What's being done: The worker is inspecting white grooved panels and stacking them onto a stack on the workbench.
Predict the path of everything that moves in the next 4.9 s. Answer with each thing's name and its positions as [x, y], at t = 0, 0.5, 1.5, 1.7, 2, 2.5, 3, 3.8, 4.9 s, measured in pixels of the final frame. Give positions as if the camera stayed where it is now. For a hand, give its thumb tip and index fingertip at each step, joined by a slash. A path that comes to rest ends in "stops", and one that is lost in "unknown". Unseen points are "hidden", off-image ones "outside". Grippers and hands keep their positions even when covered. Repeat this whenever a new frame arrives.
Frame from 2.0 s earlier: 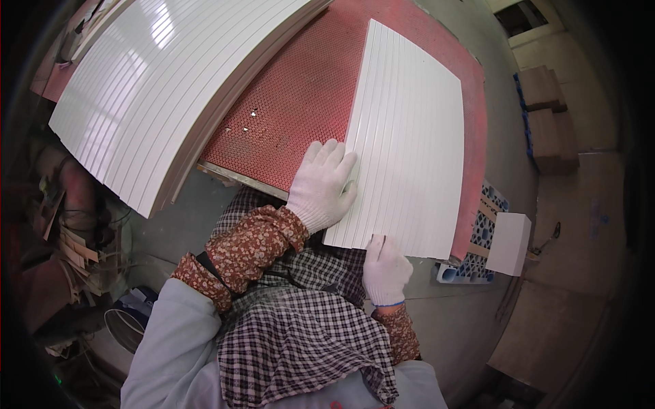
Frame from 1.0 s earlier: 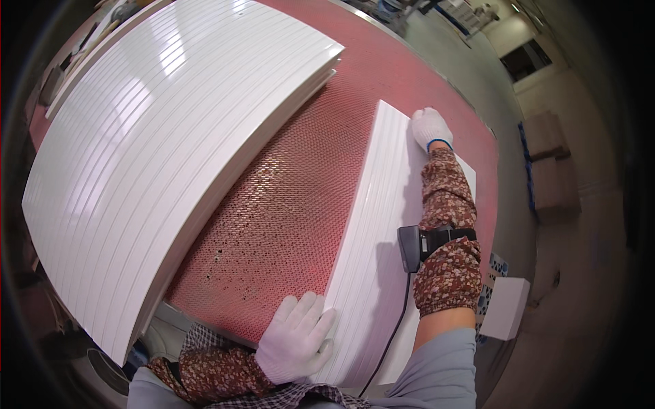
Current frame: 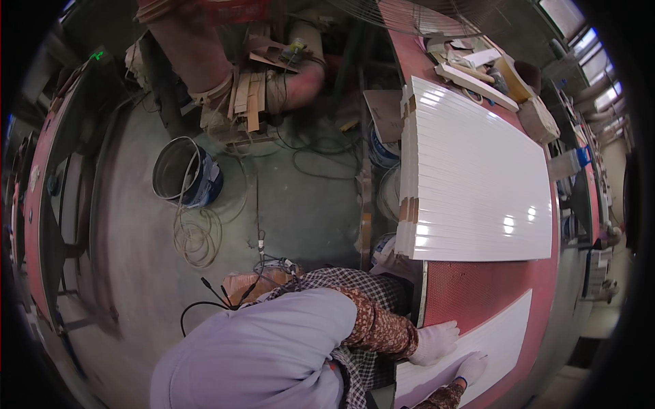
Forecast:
small thin sanding piece: hidden [411, 368] [387, 375] [388, 376] [389, 376] [488, 337] [505, 323] [478, 331] [362, 351]
left hand: [435, 356]/[441, 347] [426, 330]/[434, 322] [428, 323]/[440, 312] [429, 324]/[441, 312] [432, 325]/[444, 313] [434, 336]/[451, 328] [352, 374]/[377, 367] [384, 353]/[403, 347] [392, 299]/[401, 290]
right hand: [481, 352]/[482, 354] [414, 362]/[409, 369] [387, 369]/[390, 372] [387, 370]/[393, 372] [390, 369]/[388, 373] [487, 333]/[481, 340] [504, 321]/[498, 327] [478, 328]/[471, 336] [360, 344]/[357, 352]

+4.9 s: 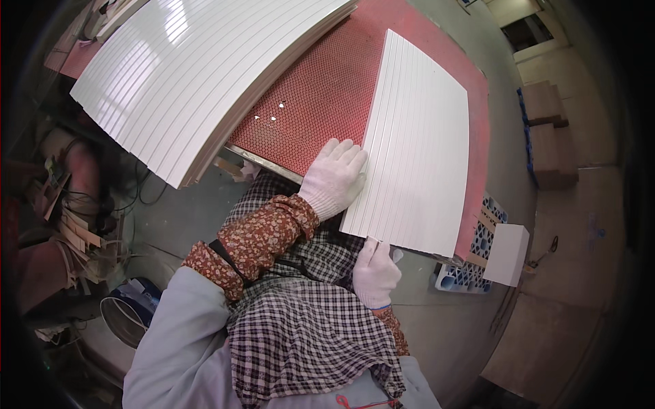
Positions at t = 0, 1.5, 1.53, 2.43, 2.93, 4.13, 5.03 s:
small thin sanding piece: [378, 244] hidden hidden [362, 224] [303, 260] [465, 55] [471, 42]
left hand: [360, 174]/[360, 156] [395, 295]/[407, 276] [397, 298]/[410, 279] [318, 236]/[321, 219] [277, 194]/[274, 183] [394, 205]/[406, 183] [400, 218]/[407, 199]
right hand: [369, 241]/[374, 248] [485, 75]/[482, 80] [486, 76]/[483, 81] [352, 224]/[361, 226] [294, 254]/[301, 263] [462, 52]/[464, 67] [469, 39]/[470, 47]

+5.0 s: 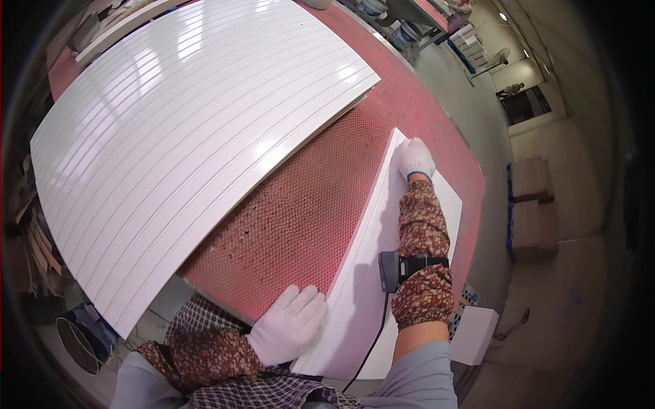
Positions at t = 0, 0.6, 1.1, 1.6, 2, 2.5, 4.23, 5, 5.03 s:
small thin sanding piece: [409, 141] [368, 257] [328, 329] [332, 328] [327, 329] [351, 288] [383, 202] [347, 313] [348, 310]
left hand: [315, 321]/[321, 307] [323, 294]/[327, 282] [316, 272]/[317, 261] [322, 266]/[319, 260] [320, 267]/[315, 261] [326, 284]/[327, 274] [330, 303]/[338, 288] [336, 274]/[340, 263] [334, 278]/[338, 267]
right hand: [407, 139]/[410, 146] [363, 255]/[368, 261] [321, 327]/[326, 327] [322, 326]/[329, 329] [318, 326]/[327, 325] [341, 287]/[348, 290] [380, 201]/[382, 209] [339, 312]/[343, 312] [339, 310]/[341, 310]

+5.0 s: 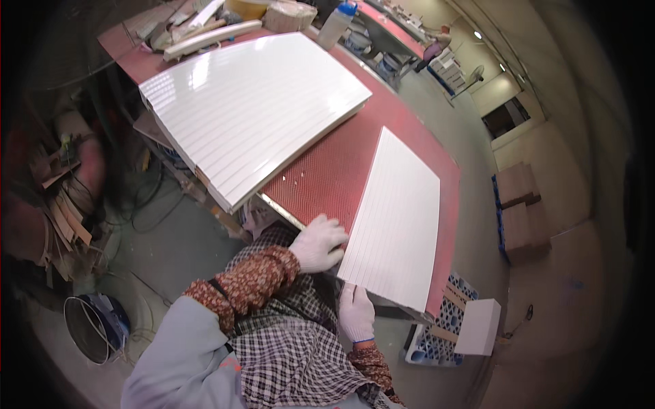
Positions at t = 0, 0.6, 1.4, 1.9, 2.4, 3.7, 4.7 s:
small thin sanding piece: [354, 290] [351, 267] hidden hidden hidden hidden hidden
crumpled white rag: hidden hidden hidden [286, 207] [286, 205] [118, 347] hidden
left hand: [340, 252]/[343, 243] [345, 272]/[337, 269] [281, 231]/[275, 237] [315, 213]/[309, 206] [299, 189]/[297, 184] [108, 344]/[109, 347] [187, 289]/[187, 285]
right hand: [346, 289]/[349, 292] [345, 272]/[341, 277] [419, 253]/[420, 253] [439, 254]/[439, 257] [440, 260]/[440, 264] [437, 217]/[445, 217] [459, 271]/[461, 273]

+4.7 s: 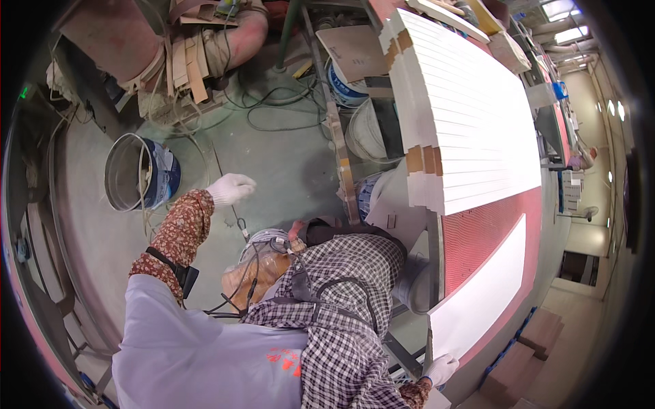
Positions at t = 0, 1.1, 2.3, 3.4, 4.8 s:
white grooved panel: [483, 294] [486, 277] [434, 221] [384, 124] [376, 74]
left hand: [250, 191]/[252, 188] [437, 275]/[429, 274] [391, 231]/[385, 229] [288, 56]/[297, 64] [260, 30]/[271, 38]
right hand: [452, 355]/[451, 358] [436, 348]/[439, 349] [392, 300]/[374, 295] [417, 203]/[403, 204] [455, 124]/[470, 149]

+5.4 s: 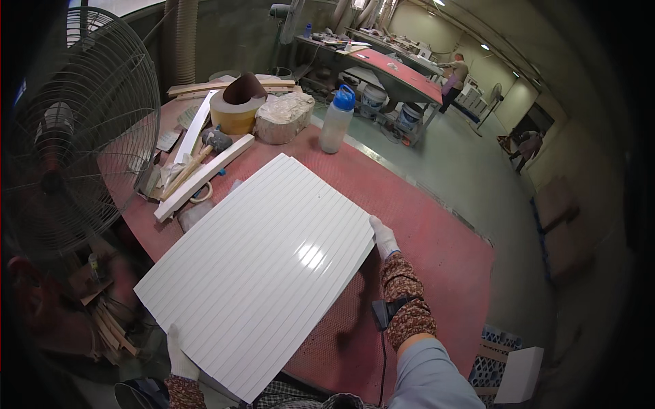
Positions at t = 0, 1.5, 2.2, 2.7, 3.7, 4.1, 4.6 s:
white grooved panel: [261, 264] [259, 286] [271, 323] [279, 342] [290, 327] [292, 326] [392, 248]
stack of white grooved panels: [264, 271] [271, 298] [281, 342] [283, 353] [291, 336] [328, 348] [443, 311]
left hand: [170, 326]/[187, 317] [183, 360]/[196, 353] [166, 372]/[183, 368] [173, 392]/[191, 391] [187, 321]/[212, 323] [178, 276]/[201, 273] [257, 243]/[263, 224]
right hand: [372, 215]/[366, 223] [370, 240]/[363, 252] [399, 285]/[393, 296] [367, 251]/[374, 268] [373, 257]/[361, 265] [403, 284]/[389, 286] [483, 329]/[470, 321]

